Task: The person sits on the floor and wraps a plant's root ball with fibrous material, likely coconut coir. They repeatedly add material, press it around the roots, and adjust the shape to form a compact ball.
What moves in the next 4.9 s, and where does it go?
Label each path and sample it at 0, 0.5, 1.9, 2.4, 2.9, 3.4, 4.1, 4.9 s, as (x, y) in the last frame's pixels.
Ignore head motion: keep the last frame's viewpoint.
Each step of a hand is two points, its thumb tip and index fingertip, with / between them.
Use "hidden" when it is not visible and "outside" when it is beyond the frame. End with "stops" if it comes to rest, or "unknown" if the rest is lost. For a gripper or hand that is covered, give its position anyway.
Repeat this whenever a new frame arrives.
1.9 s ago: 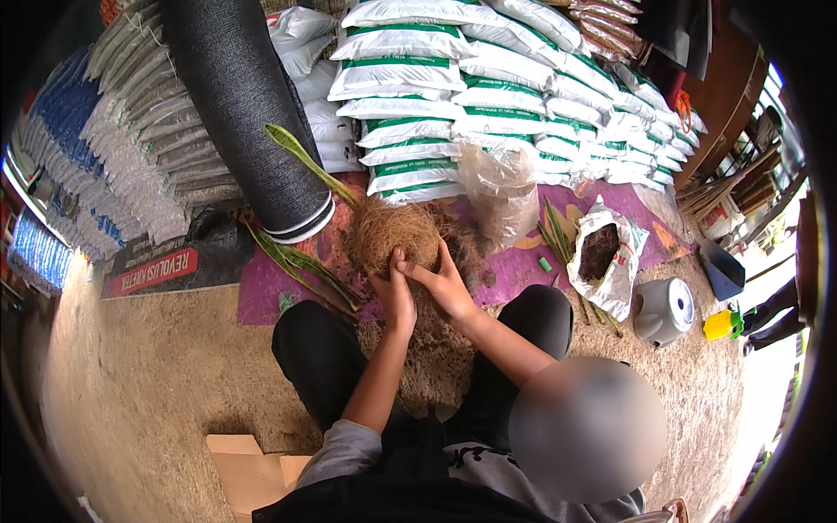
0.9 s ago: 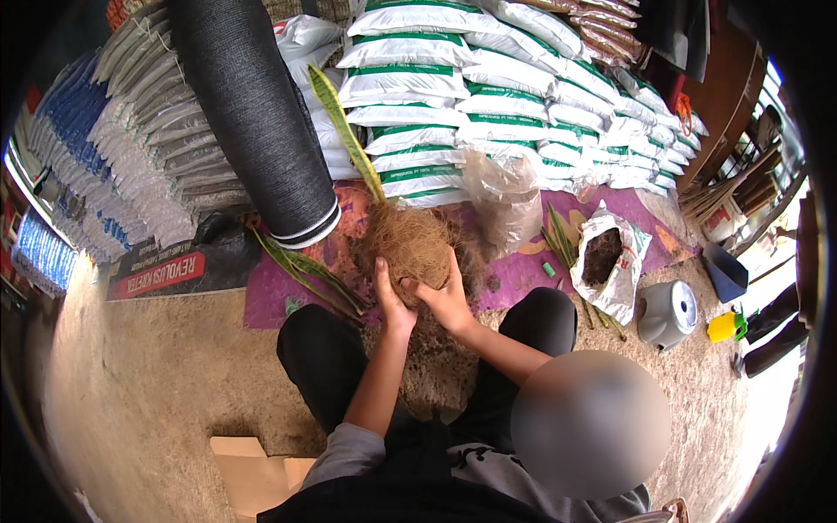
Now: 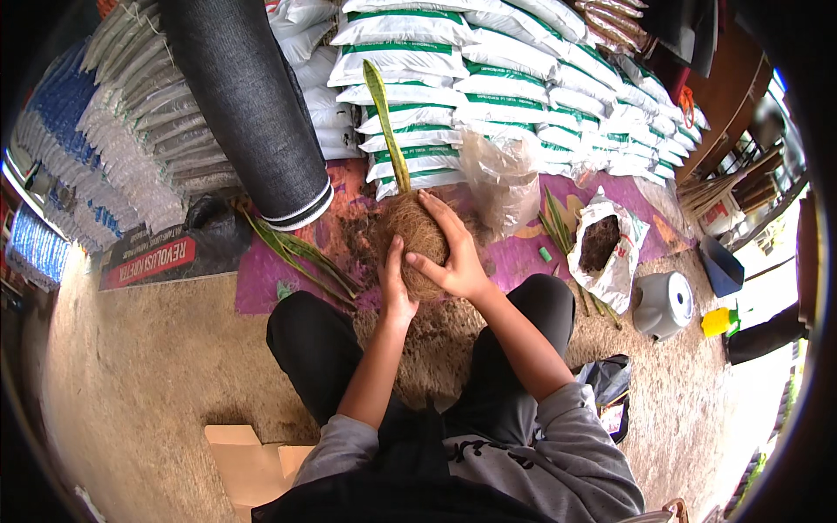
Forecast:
snake plant with coir-wrapped root ball: (415, 243) (415, 242) (419, 251) (387, 249) (381, 242) (421, 223) (391, 242) (402, 252)
left hand: (392, 240)/(402, 227) (390, 240)/(399, 228) (388, 239)/(405, 232) (359, 234)/(380, 221) (364, 244)/(366, 230) (363, 240)/(362, 226) (351, 248)/(374, 226) (368, 240)/(399, 225)
right hand: (411, 258)/(423, 200) (406, 262)/(421, 209) (406, 265)/(422, 220) (410, 248)/(432, 203) (412, 241)/(398, 243) (435, 225)/(419, 224) (399, 264)/(415, 228) (399, 276)/(410, 206)

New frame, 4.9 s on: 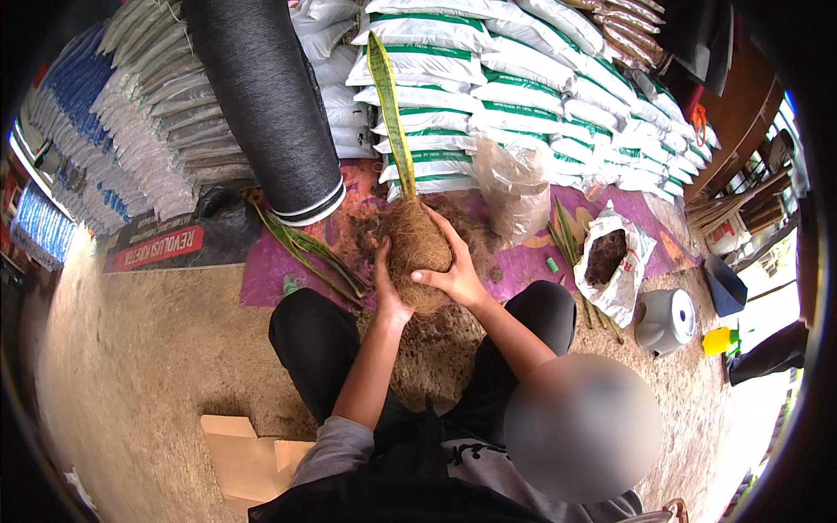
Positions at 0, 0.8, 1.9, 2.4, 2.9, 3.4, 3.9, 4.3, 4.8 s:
snake plant with coir-wrapped root ball: (416, 252) (410, 269) (369, 274) (388, 291) (386, 313) (393, 320) stops
left hand: (381, 239)/(411, 226) (408, 266)/(389, 243) (363, 272)/(353, 272) (329, 297)/(327, 303) (320, 330)/(322, 338) (300, 326)/(296, 325) (306, 319)/(303, 321) (294, 314)/(292, 319) (258, 284)/(255, 284)
right hand: (411, 276)/(425, 208) (407, 273)/(416, 228) (373, 301)/(370, 259) (383, 306)/(400, 269) (393, 334)/(407, 296) (404, 300)/(417, 274) (416, 303)/(425, 281) (411, 299)/(419, 280) (399, 292)/(406, 273)

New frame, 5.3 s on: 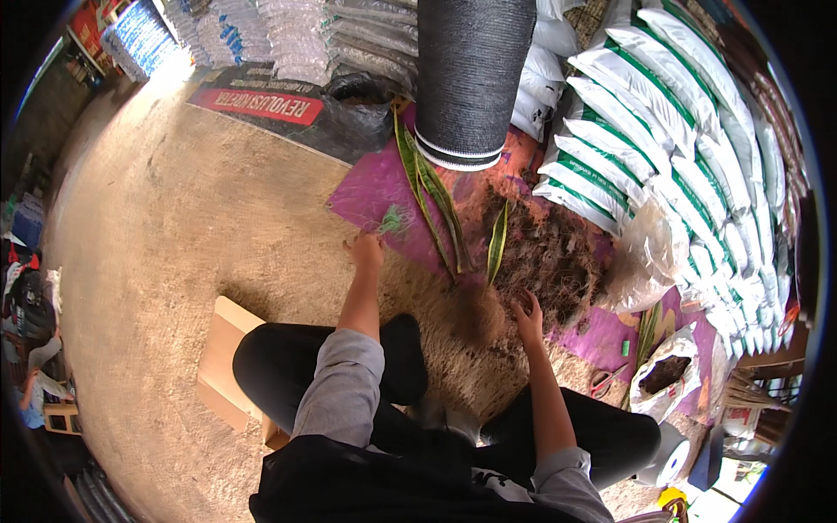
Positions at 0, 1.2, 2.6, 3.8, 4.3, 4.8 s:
tangled clump of green string: (392, 220) (392, 220) (348, 204) (456, 232) (515, 226) (429, 103)
long strand of green string: hidden hidden (345, 136) (358, 216) (387, 228) (333, 162)
left hand: (383, 244)/(380, 242) (345, 150)/(336, 148) (339, 98)/(339, 101) (133, 243)/(138, 242) (129, 262)/(132, 262) (85, 293)/(89, 288)
right hand: (513, 301)/(524, 288) (500, 269)/(506, 255) (421, 238)/(427, 212) (495, 209)/(498, 205) (559, 173)/(559, 174) (442, 88)/(443, 88)

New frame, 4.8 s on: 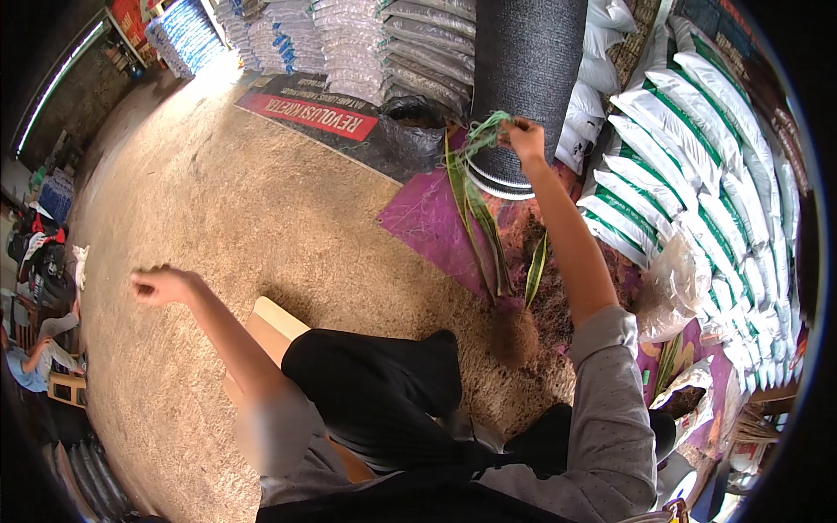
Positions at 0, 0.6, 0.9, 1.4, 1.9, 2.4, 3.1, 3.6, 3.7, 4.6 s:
tangled clump of green string: (483, 133) (433, 224) stops
long strand of green string: (405, 183) (310, 194) (359, 179) (358, 181) (378, 164) (419, 149) (481, 181) (559, 156) (584, 155) (650, 225)
left hand: (133, 275)/(137, 271) (299, 185)/(296, 182) (331, 189)/(327, 185) (346, 181)/(350, 183) (318, 168)/(329, 154) (251, 179)/(251, 179) (236, 202)/(229, 203) (376, 205)/(358, 174) (376, 204)/(352, 179) (618, 227)/(604, 227)
right hand: (500, 122)/(499, 122) (434, 180)/(432, 170) (404, 181)/(404, 168) (371, 177)/(369, 178) (430, 153)/(428, 153) (573, 136)/(569, 129) (706, 154)/(705, 149) (691, 150)/(689, 139) (716, 157)/(714, 145) (786, 212)/(787, 198)

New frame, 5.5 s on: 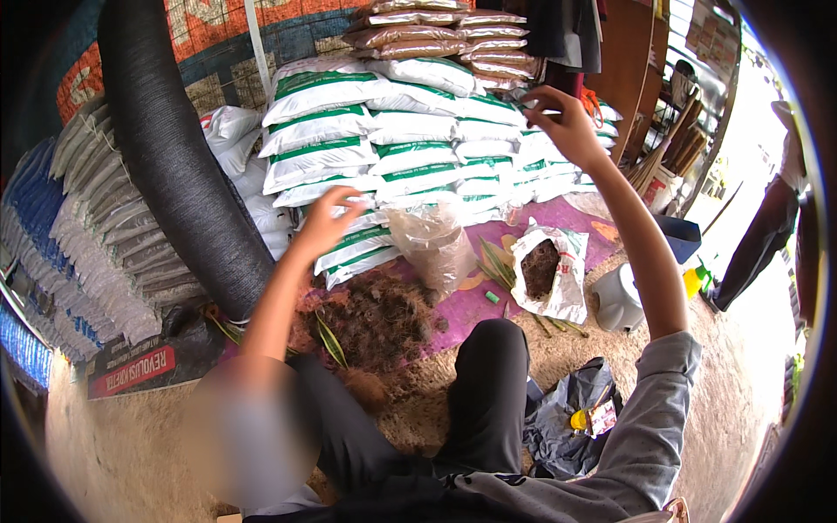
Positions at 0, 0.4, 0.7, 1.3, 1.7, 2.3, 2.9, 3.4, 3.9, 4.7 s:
long strand of green string: (438, 154) (443, 208) (398, 247) (346, 312) (359, 299) (364, 289) (368, 287) (370, 288) (390, 265) (383, 265)
left hand: (365, 207)/(359, 195) (438, 263)/(444, 267) (355, 270)/(374, 265) (335, 286)/(351, 275) (337, 283)/(352, 273) (355, 288)/(359, 285) (365, 291)/(360, 278) (357, 291)/(344, 291) (346, 288)/(331, 286) (343, 285)/(329, 282)
right hand: (529, 114)/(522, 101) (464, 138)/(460, 129) (414, 226)/(422, 191) (354, 316)/(351, 301) (363, 302)/(361, 291) (375, 290)/(374, 281) (377, 289)/(376, 281) (386, 283)/(386, 278) (438, 249)/(441, 235) (421, 252)/(420, 248)

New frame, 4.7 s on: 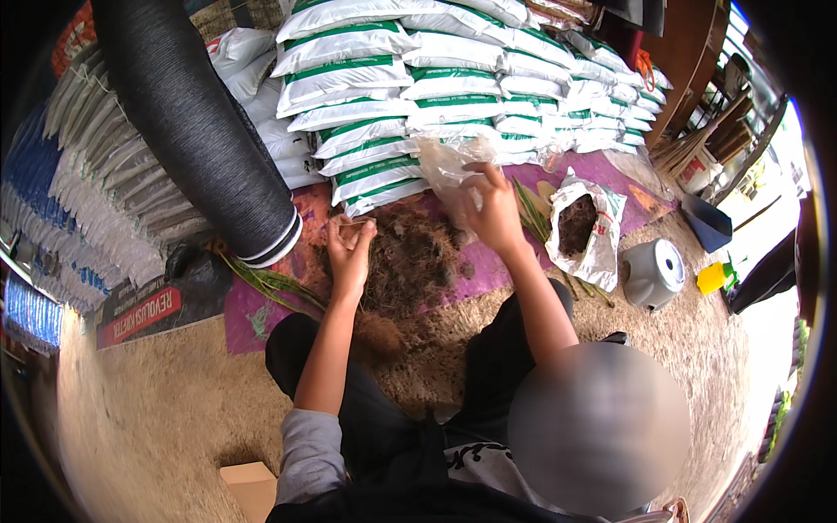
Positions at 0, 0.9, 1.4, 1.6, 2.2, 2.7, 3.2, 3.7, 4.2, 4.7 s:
long strand of green string: (418, 204) (424, 241) (427, 235) (421, 223) (387, 218) (416, 207) (445, 225) (397, 292) (382, 259) (434, 242)
left hand: (369, 224)/(352, 219) (437, 253)/(426, 220) (434, 248)/(422, 215) (424, 236)/(410, 206) (300, 222)/(313, 214) (274, 234)/(288, 228) (292, 259)/(308, 259) (368, 261)/(381, 250) (350, 262)/(363, 255) (373, 326)/(341, 337)
right hand: (466, 194)/(465, 188) (427, 241)/(429, 233) (425, 235)/(427, 227) (430, 225)/(432, 224) (456, 208)/(449, 208) (542, 179)/(543, 177) (610, 175)/(609, 170) (392, 254)/(387, 237) (398, 260)/(399, 259) (436, 238)/(438, 238)

